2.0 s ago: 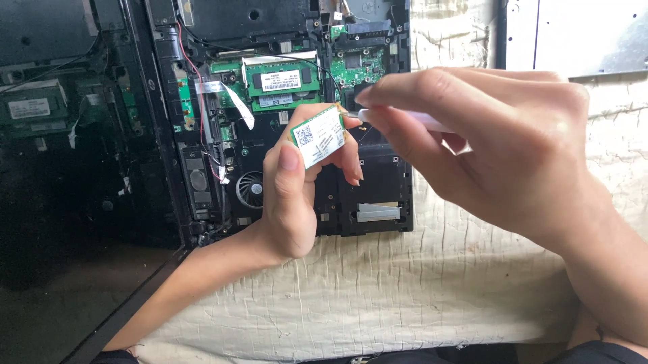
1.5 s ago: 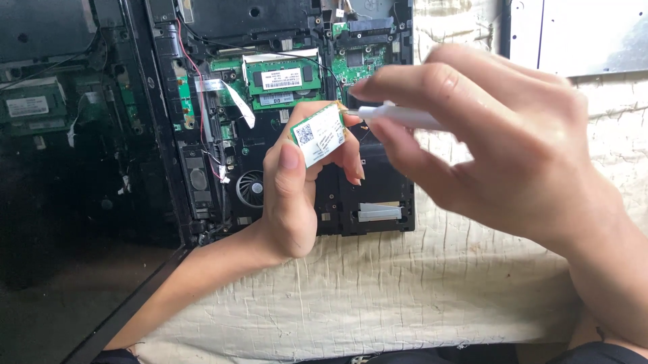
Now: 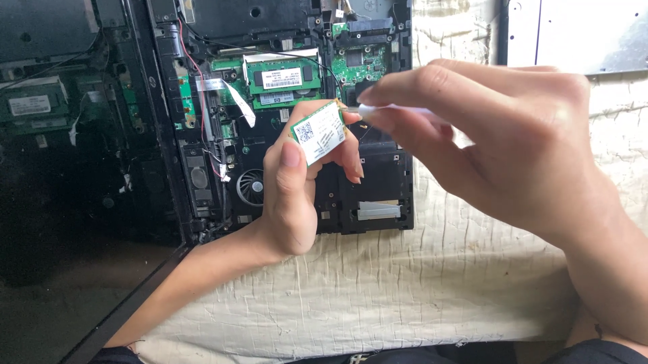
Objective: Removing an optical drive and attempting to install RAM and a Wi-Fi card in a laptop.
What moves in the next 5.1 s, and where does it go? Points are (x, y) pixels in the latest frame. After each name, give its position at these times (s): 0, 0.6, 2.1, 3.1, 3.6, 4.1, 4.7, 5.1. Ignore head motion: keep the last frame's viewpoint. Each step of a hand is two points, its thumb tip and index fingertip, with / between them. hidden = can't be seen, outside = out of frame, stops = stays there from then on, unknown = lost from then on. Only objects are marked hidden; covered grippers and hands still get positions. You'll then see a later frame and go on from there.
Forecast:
green Wi-Fi card with white label: (319, 132) (320, 129) (316, 126) (312, 117) (312, 117) (316, 120) (330, 127) (324, 129)
white precision screwdriver: (408, 112) (421, 128) (420, 128) (404, 105) (405, 110) (436, 100) (418, 96) (429, 91)
left hand: (293, 141)/(354, 113) (286, 136)/(355, 108) (281, 134)/(354, 109) (280, 137)/(348, 92) (281, 136)/(347, 93) (284, 139)/(352, 97) (298, 144)/(358, 106) (301, 151)/(358, 105)
right hand: (380, 107)/(378, 96) (399, 129)/(383, 86) (378, 123)/(380, 90) (382, 109)/(377, 76) (378, 111)/(373, 87) (385, 100)/(384, 88) (381, 92)/(394, 89) (393, 67)/(407, 87)

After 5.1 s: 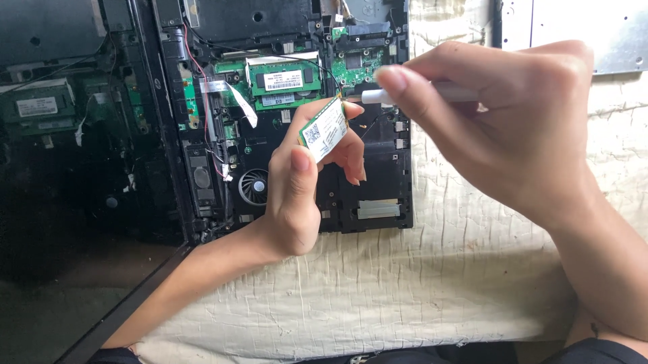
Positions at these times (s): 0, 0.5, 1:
white precision screwdriver: (425, 93) (413, 95) (401, 103)
right hand: (390, 70)/(403, 89) (379, 93)/(385, 78) (381, 95)/(380, 104)

